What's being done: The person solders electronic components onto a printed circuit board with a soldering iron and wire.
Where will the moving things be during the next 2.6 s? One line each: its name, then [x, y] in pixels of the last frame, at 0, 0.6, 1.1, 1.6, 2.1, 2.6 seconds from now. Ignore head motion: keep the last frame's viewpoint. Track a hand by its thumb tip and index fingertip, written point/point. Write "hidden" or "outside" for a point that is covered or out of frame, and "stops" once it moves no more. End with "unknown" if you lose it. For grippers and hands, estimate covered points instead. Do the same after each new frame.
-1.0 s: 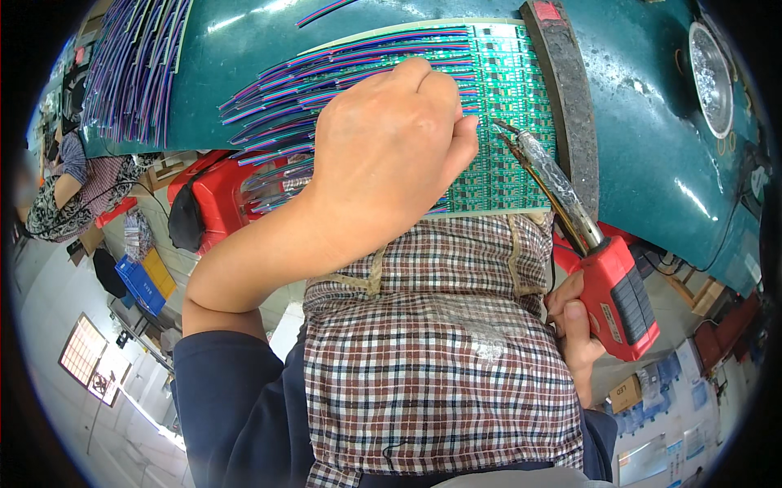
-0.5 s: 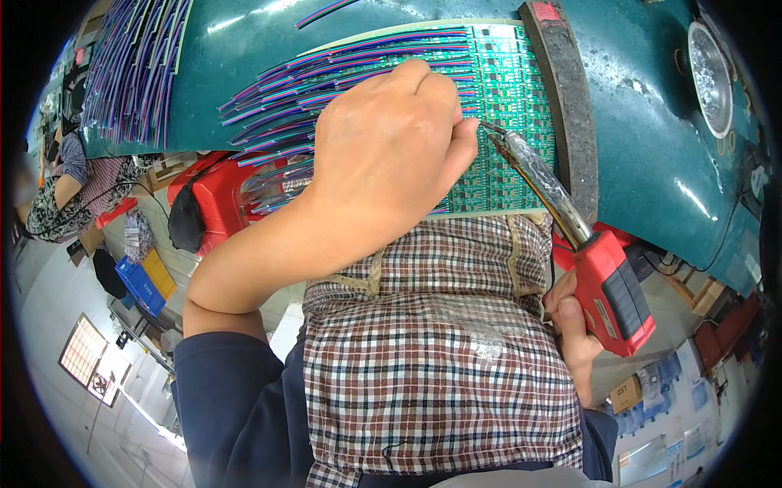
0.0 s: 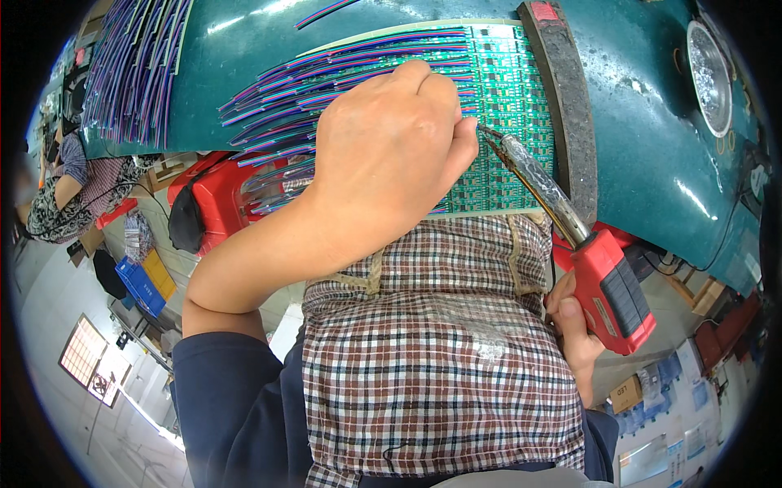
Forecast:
short multicolored ribbon wire: [324, 13] [324, 13] [324, 13] [324, 13] outside outside
left hand: [458, 119]/[438, 121] [456, 120]/[436, 122] [458, 126]/[434, 119] [456, 119]/[438, 121] outside outside
right hand: [553, 301]/[559, 292] [558, 298]/[562, 281] [560, 296]/[560, 287] [564, 297]/[564, 285] stops

